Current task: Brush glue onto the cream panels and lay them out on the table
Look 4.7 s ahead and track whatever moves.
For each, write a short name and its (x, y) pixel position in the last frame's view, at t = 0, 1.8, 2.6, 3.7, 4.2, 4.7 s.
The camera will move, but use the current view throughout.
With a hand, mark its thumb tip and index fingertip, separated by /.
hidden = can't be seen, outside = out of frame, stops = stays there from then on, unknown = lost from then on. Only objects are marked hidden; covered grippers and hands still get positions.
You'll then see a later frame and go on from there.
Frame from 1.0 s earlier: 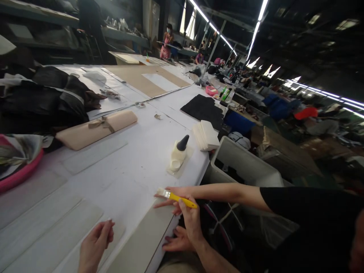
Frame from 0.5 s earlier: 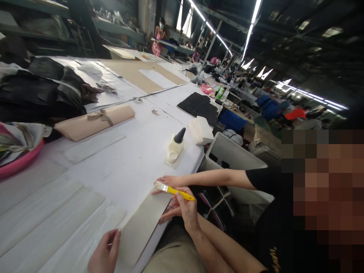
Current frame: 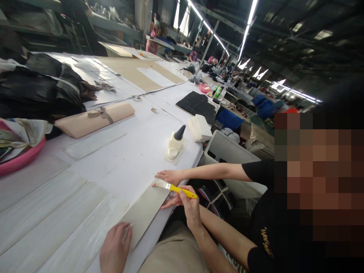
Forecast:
yellow-handled glue brush: (177, 190) (175, 190) (183, 184) (180, 186) (176, 189) (172, 192)
left hand: (131, 229)/(129, 226) (118, 238)/(109, 230) (122, 239)/(111, 235) stops
right hand: (180, 190)/(179, 189) (182, 199)/(183, 194) (196, 200)/(195, 197) (181, 188)/(181, 183) unknown

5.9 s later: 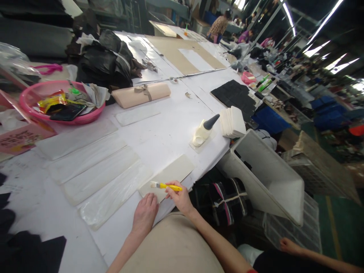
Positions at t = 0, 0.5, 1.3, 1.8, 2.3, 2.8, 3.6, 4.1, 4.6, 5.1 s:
yellow-handled glue brush: (166, 187) (159, 186) (164, 184) (175, 175) (171, 179) (200, 162) (207, 143) (208, 148) (213, 145) (179, 187)
left hand: (156, 203)/(157, 198) (154, 204)/(156, 199) (144, 191)/(141, 194) stops
right hand: (168, 187)/(166, 185) (161, 188)/(158, 185) (164, 186)/(162, 184) (176, 175)/(174, 174) (174, 179)/(172, 177) (201, 161)/(199, 160) (208, 144)/(205, 143) (209, 149)/(205, 148) (213, 144)/(212, 144) (182, 187)/(179, 185)

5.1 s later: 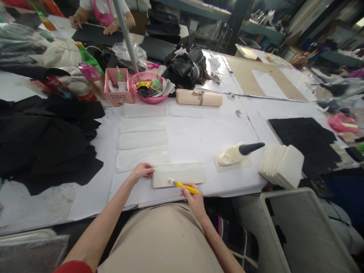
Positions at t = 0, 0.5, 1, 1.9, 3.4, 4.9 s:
yellow-handled glue brush: (183, 186) (169, 188) (216, 190) (201, 185) (196, 179) (207, 184)
right hand: (184, 187)/(183, 185) (170, 189)/(169, 187) (217, 191)/(217, 188) (201, 188)/(201, 185) (197, 183)/(194, 179) (208, 188)/(205, 185)

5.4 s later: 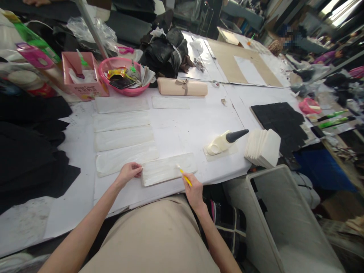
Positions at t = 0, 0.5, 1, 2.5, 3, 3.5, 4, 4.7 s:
yellow-handled glue brush: (184, 176) (156, 177) (157, 190) (204, 159) (200, 161) (200, 161) (204, 163) (208, 161)
long cream panel: (169, 169) (169, 169) (169, 169) (169, 169) (169, 169) (170, 168) (172, 166) (179, 117)
left hand: (146, 169)/(141, 169) (145, 168)/(142, 169) (144, 169)/(141, 169) (141, 169)/(141, 168) (145, 170)/(144, 166) (147, 166)/(143, 166) (154, 156)/(152, 156) (165, 108)/(160, 109)
right hand: (184, 179)/(180, 174) (155, 179)/(152, 176) (157, 193)/(154, 189) (201, 165)/(196, 158) (198, 167)/(194, 161) (198, 168)/(193, 161) (202, 169)/(198, 162) (204, 167)/(201, 159)

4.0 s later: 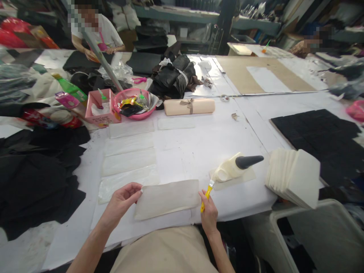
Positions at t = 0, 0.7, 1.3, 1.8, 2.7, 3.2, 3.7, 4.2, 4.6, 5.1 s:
yellow-handled glue brush: (207, 195) (211, 194) (210, 188) (224, 191) (224, 190) (237, 192) (187, 198) (147, 199) (173, 196) (163, 209)
long cream panel: (168, 199) (181, 139) (177, 138) stops
left hand: (141, 192)/(142, 191) (165, 132)/(162, 133) (158, 134)/(158, 133) (159, 161)/(158, 162) (139, 206)/(137, 208) (141, 202)/(138, 205) stops
right hand: (204, 203)/(199, 193) (207, 202)/(203, 191) (206, 197)/(202, 187) (223, 196)/(223, 188) (224, 191)/(222, 186) (240, 191)/(237, 188) (191, 199)/(190, 195) (148, 199)/(149, 197) (174, 196)/(176, 194) (165, 210)/(165, 205)

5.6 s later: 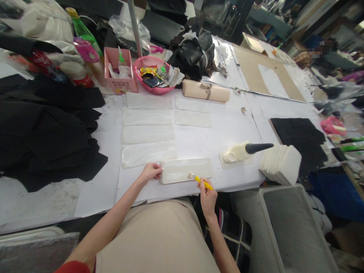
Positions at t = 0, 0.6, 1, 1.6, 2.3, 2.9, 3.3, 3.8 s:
yellow-handled glue brush: (200, 180) (204, 182) (189, 183) (245, 170) (238, 168) (200, 176) (193, 176) (185, 174)
right hand: (201, 182)/(199, 180) (208, 183)/(206, 181) (194, 184)/(190, 182) (246, 171)/(245, 168) (239, 170)/(235, 167) (206, 176)/(201, 175) (197, 175)/(194, 174) (190, 174)/(187, 172)

